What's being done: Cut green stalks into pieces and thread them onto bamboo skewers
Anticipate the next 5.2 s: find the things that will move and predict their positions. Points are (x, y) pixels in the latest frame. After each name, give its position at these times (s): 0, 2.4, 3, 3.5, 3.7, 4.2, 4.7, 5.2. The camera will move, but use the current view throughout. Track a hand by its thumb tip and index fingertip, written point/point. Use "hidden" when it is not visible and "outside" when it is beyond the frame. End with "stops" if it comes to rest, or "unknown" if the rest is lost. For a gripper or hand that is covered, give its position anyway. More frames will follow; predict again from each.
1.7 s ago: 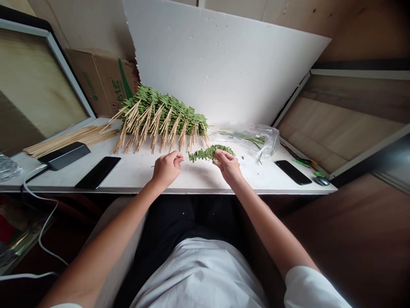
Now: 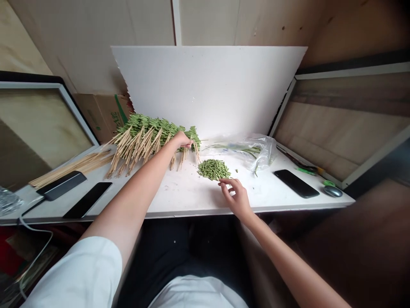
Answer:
long green stalk: (250, 152) (249, 145) (251, 131) (252, 149) (252, 149) (252, 149) (252, 149) (258, 148)
left hand: (195, 144)/(193, 142) (187, 187)/(188, 192) (187, 188)/(188, 193) (189, 192)/(188, 196) stops
right hand: (222, 184)/(218, 181) (248, 136)/(251, 139) (253, 132)/(254, 126) (282, 137)/(278, 145) (278, 163)/(284, 178) (284, 157)/(276, 165) (275, 152)/(270, 158) (266, 152)/(269, 151)

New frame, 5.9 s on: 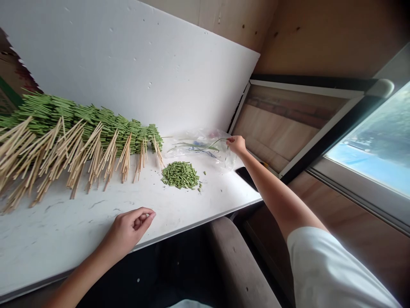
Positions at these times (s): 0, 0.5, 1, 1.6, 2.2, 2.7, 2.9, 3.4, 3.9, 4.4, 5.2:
long green stalk: (221, 139) (221, 131) (218, 124) (218, 117) (227, 111) (257, 91) (267, 90) (245, 64) (141, 109) (133, 116) (126, 190)
left hand: (154, 217)/(151, 219) (154, 219)/(152, 221) (153, 219)/(152, 221) (153, 220)/(153, 221) (153, 220)/(153, 220) (153, 220)/(153, 220) (153, 220)/(153, 221) (138, 210)/(138, 206) (123, 180)/(117, 158) (131, 153)/(128, 150) (89, 196)/(94, 196)
right hand: (227, 142)/(226, 141) (227, 133)/(227, 131) (227, 124)/(227, 122) (230, 115)/(230, 114) (240, 108)/(240, 107) (278, 82)/(277, 80) (289, 78)/(288, 75) (276, 56)/(273, 53) (167, 100)/(171, 96) (161, 113)/(168, 111) (161, 197)/(153, 194)

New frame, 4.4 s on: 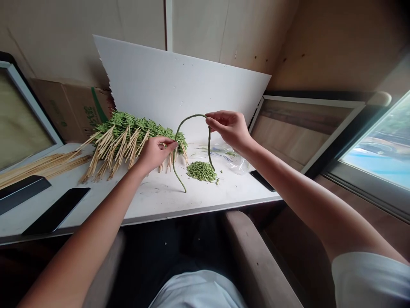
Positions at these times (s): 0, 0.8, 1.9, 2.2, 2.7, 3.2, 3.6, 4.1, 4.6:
long green stalk: (183, 122) (168, 172) (149, 185) (147, 184) (145, 184) (140, 184) (138, 183) (138, 183) (137, 180)
left hand: (179, 144)/(174, 144) (149, 171)/(149, 173) (177, 195)/(177, 195) (172, 191)/(170, 192) (171, 192)/(170, 192) (185, 193)/(185, 191) (185, 193)/(185, 191) (181, 200)/(185, 205) (175, 190)/(179, 188)
right hand: (204, 118)/(204, 118) (192, 175)/(186, 175) (181, 196)/(180, 192) (191, 192)/(189, 190) (195, 185)/(196, 182) (187, 191)/(188, 188) (186, 192)/(185, 191) (182, 199)/(185, 201) (191, 189)/(189, 189)

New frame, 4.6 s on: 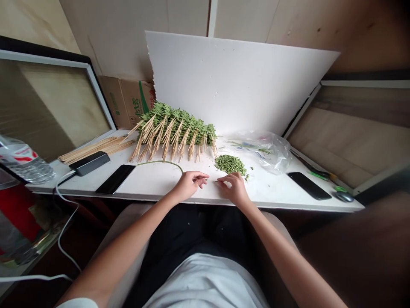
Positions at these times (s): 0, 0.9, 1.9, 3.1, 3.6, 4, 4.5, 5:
long green stalk: (173, 164) (179, 165) (180, 169) (177, 168) (175, 172) (174, 171) (174, 170) (173, 174)
left hand: (206, 179)/(209, 177) (211, 186)/(210, 185) (211, 191)/(213, 197) (211, 185)/(210, 183) (211, 187)/(211, 189) (208, 185)/(211, 189) (210, 185)/(211, 185) (211, 188)/(210, 178)
right hand: (220, 181)/(218, 181) (214, 187)/(213, 184) (216, 185)/(216, 187) (213, 186)/(211, 184) (212, 185)/(212, 187) (217, 180)/(217, 180) (224, 179)/(222, 181) (213, 186)/(208, 184)

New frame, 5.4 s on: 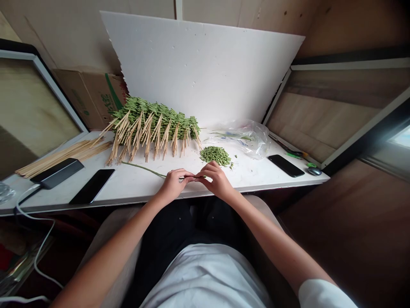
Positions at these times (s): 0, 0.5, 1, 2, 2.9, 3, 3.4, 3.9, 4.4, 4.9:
left hand: (195, 177)/(196, 177) (193, 176)/(194, 179) (195, 176)/(196, 178) (195, 179)/(196, 182) (193, 176)/(195, 171) (193, 176)/(193, 167) (193, 176)/(193, 176) (193, 178)/(196, 183) (190, 175)/(195, 172) (194, 178)/(194, 170)
right hand: (196, 179)/(195, 178) (201, 170)/(202, 173) (209, 169)/(206, 169) (196, 178)/(195, 180) (200, 175)/(196, 171) (195, 181)/(192, 173) (197, 176)/(195, 174) (201, 171)/(201, 173) (207, 169)/(207, 171) (194, 180)/(193, 178)

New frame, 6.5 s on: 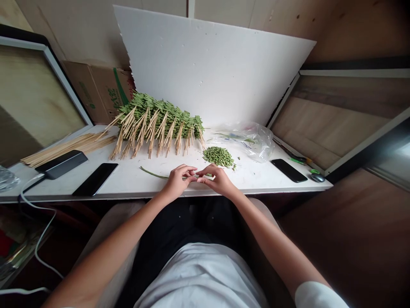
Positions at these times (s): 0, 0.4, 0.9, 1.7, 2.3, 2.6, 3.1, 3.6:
left hand: (197, 176)/(197, 170) (195, 175)/(197, 176) (195, 180)/(196, 185) (197, 176)/(198, 169) (195, 179)/(199, 184) (199, 180)/(202, 186) (195, 173)/(202, 173) (197, 174)/(198, 168)
right hand: (198, 178)/(195, 174) (197, 178)/(195, 175) (203, 175)/(202, 177) (200, 172)/(199, 171) (198, 176)/(199, 180) (205, 177)/(205, 180) (208, 167)/(210, 170) (198, 177)/(196, 173)

